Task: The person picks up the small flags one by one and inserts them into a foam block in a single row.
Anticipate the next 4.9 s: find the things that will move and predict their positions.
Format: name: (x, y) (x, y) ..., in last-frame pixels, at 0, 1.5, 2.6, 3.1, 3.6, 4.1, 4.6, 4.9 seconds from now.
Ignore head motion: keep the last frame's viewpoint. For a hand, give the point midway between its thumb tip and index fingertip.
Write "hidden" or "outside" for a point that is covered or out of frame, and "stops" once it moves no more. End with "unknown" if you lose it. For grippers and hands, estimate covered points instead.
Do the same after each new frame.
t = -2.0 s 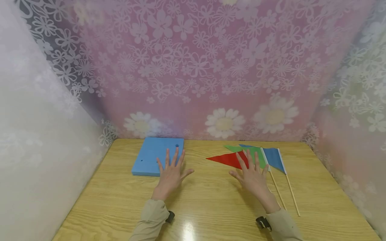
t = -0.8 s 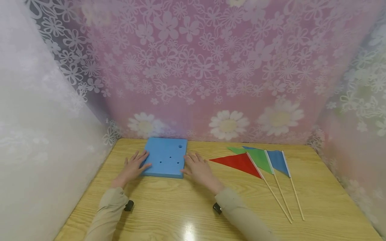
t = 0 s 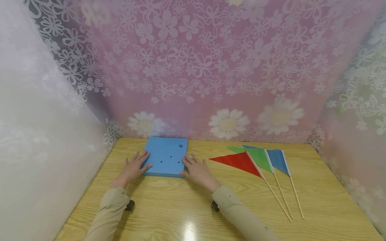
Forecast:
blue foam block: (165, 156) (177, 161) (189, 165) (196, 167) (205, 169) (212, 172) (215, 175) (215, 175)
left hand: (155, 158) (165, 166) (177, 171) (184, 173) unknown
right hand: (185, 165) (200, 170) (214, 175) (222, 178) (231, 180) (238, 183) (243, 186) (243, 186)

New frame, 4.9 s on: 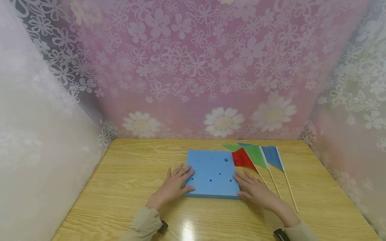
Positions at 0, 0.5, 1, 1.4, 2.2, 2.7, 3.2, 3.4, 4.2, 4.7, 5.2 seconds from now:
red flag on a stick: (246, 160) (246, 160) (246, 161) (249, 159) (249, 147) (245, 141) (229, 132) (221, 129) (192, 132) (188, 138) (184, 141)
right hand: (238, 183) (261, 164) (267, 177) (268, 181) (267, 170) (258, 162) (239, 150) (229, 148) (197, 151) (194, 156) (193, 159)

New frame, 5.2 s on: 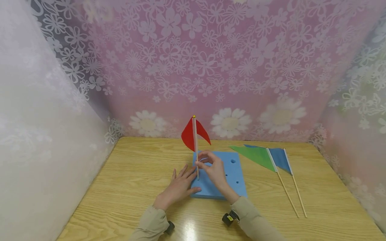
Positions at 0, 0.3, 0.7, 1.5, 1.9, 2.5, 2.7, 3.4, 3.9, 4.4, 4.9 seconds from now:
green flag on a stick: (266, 160) (266, 160) (266, 160) (266, 160) (266, 160) (266, 160) (266, 160) (269, 160) (272, 156) (271, 148) (262, 139)
right hand: (200, 159) (200, 159) (201, 159) (231, 148) (268, 151) (285, 167) (286, 173) (285, 182) (285, 177) (278, 168) (266, 159)

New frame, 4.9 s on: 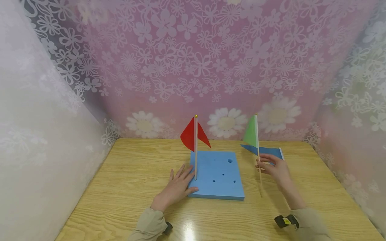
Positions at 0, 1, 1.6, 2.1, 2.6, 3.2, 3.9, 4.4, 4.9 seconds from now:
green flag on a stick: (254, 138) (216, 130) (211, 137) stops
right hand: (262, 158) (221, 152) (216, 158) stops

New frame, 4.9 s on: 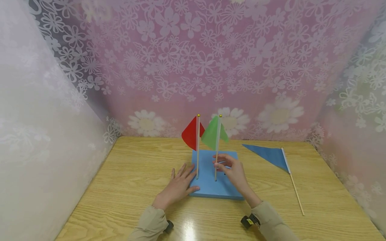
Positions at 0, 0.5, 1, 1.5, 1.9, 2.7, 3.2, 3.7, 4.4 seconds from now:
blue flag on a stick: (280, 160) (280, 160) (280, 160) (280, 160) (280, 160) (280, 160) (280, 160) (281, 159) (273, 148)
right hand: (218, 160) (218, 161) (219, 160) (222, 159) (249, 156) (295, 170) (295, 179) (295, 179) (281, 166)

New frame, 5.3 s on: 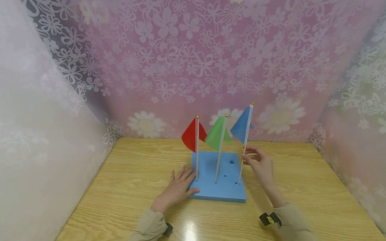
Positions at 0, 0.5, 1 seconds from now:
blue flag on a stick: (242, 133) (235, 138) (235, 144)
right hand: (247, 152) (241, 155) (240, 162)

